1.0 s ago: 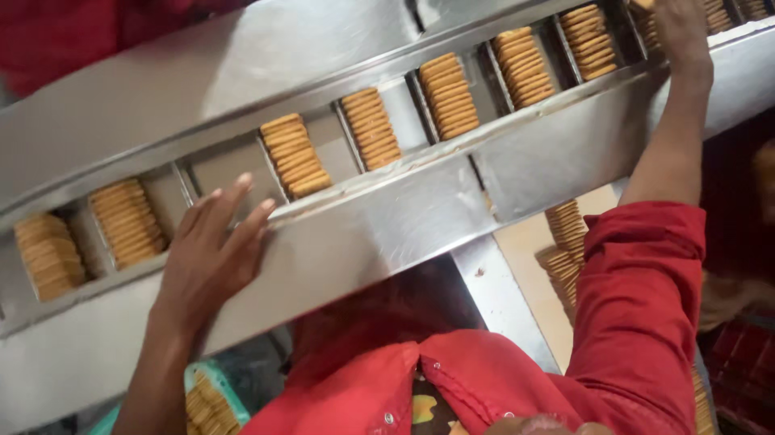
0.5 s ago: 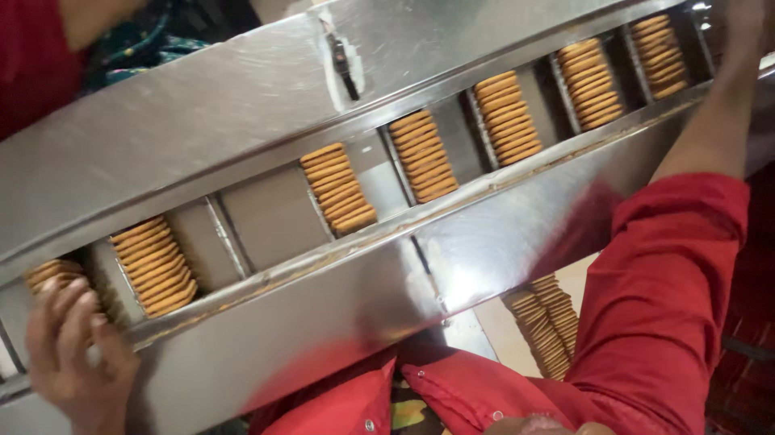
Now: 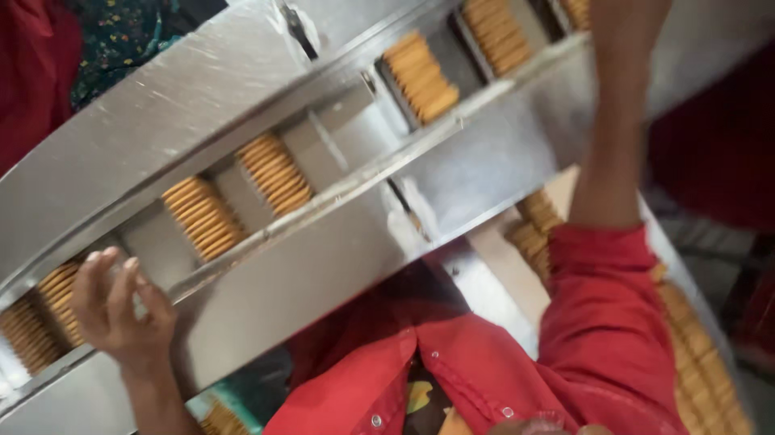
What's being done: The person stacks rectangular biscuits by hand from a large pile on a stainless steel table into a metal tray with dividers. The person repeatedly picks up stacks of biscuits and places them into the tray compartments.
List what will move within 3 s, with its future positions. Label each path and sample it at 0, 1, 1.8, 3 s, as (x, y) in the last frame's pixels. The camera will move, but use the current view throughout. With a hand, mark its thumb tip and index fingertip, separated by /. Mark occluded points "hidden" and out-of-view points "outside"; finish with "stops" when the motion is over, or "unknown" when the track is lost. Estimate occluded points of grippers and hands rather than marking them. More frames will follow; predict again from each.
stack of rectangular biscuits: hidden (512, 209) (166, 231) hidden
stack of rectangular biscuits: hidden (546, 230) (362, 205) (144, 247)
left hand: (134, 273)/(129, 265) (511, 229)/(533, 197) (193, 246)/(153, 212) unknown
right hand: (565, 17)/outside (555, 241)/(565, 220) (363, 224)/(363, 181) (162, 243)/(126, 240)

